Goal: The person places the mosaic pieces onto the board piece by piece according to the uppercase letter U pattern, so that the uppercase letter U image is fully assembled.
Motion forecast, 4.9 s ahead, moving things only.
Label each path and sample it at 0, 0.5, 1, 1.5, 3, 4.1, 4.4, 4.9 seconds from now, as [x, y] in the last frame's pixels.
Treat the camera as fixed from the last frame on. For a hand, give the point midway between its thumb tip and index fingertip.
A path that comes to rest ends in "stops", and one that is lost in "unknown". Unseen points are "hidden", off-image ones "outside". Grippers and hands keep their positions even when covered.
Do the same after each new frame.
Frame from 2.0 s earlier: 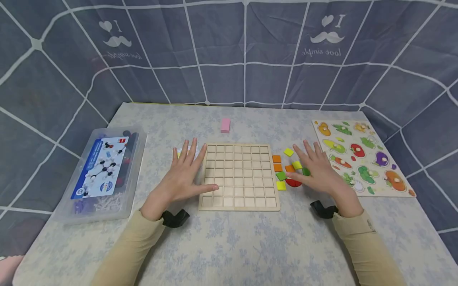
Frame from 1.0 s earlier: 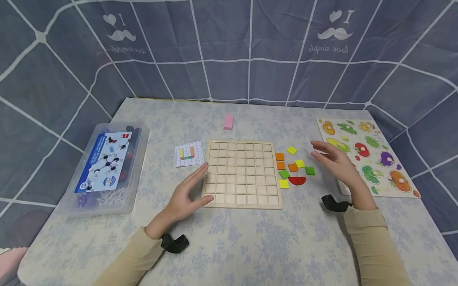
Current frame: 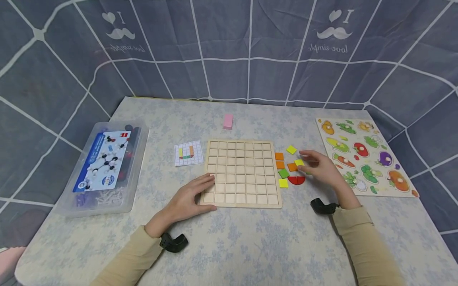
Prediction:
yellow square tile: [299, 162] [299, 162] [299, 163] [299, 162] [221, 150] stops
right hand: [296, 160] [297, 162] [297, 162] [296, 162] [218, 149] [229, 141] [256, 129] [282, 131]

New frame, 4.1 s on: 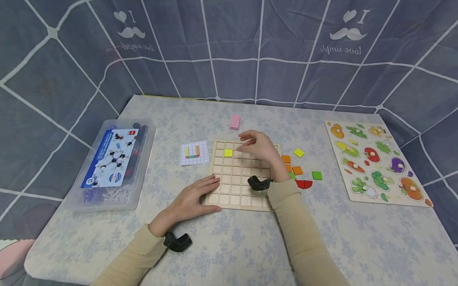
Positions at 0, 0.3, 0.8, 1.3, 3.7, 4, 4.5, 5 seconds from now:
yellow square tile: [299, 153] [299, 153] [299, 153] [299, 153] [299, 151] [296, 150] [262, 149] [234, 156]
right hand: [236, 142] [264, 130] [290, 133] [295, 139] [297, 150] [293, 148] [258, 148] [229, 156]

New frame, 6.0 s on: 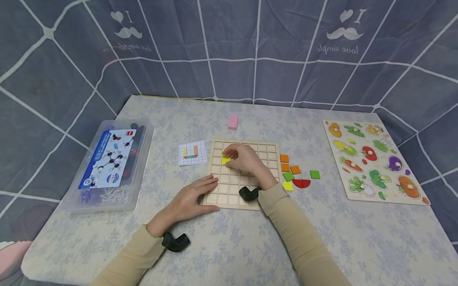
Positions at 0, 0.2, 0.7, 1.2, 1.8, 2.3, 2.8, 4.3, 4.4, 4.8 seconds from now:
right hand: [222, 160] [221, 160] [234, 148] [268, 155] [279, 173] [281, 180] [283, 184] stops

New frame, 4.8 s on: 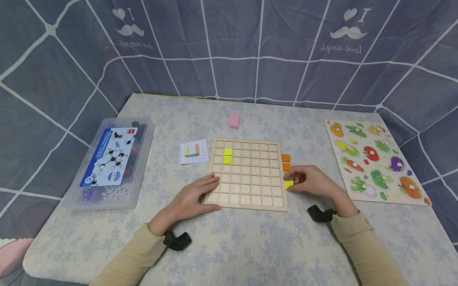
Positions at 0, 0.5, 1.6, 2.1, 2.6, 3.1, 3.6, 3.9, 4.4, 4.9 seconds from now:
yellow square tile: [289, 184] [290, 185] [228, 165] [226, 166] stops
right hand: [285, 185] [285, 186] [223, 166] [221, 167] [222, 167] [225, 163] [259, 155] [280, 162] [292, 175] [296, 181]

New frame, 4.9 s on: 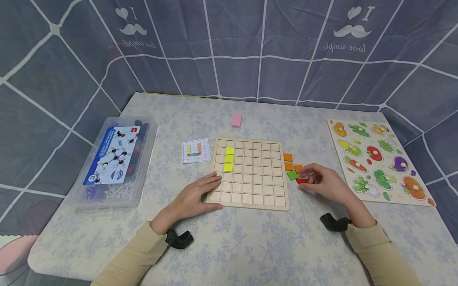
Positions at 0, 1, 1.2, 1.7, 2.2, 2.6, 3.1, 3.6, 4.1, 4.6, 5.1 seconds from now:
red quarter-circle tile: [301, 181] [302, 181] [301, 181] [300, 182] [280, 172] [250, 169] [230, 170] [228, 174] stops
right hand: [298, 181] [298, 182] [298, 182] [296, 183] [277, 175] [245, 172] [225, 173] [223, 176] stops

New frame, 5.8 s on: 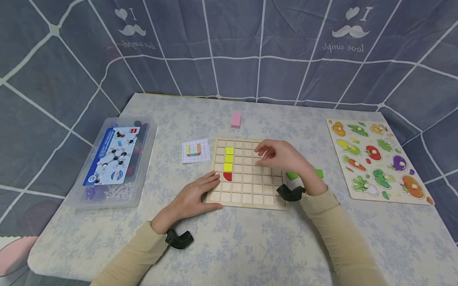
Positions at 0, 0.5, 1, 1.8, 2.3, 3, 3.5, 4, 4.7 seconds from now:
green square tile: [292, 176] [292, 176] [292, 176] [291, 174] [291, 175] [292, 176] [293, 176] [280, 173] [243, 170]
right hand: [254, 160] [284, 165] [288, 171] [289, 175] [289, 176] [291, 178] [292, 177] [278, 174] [240, 172]

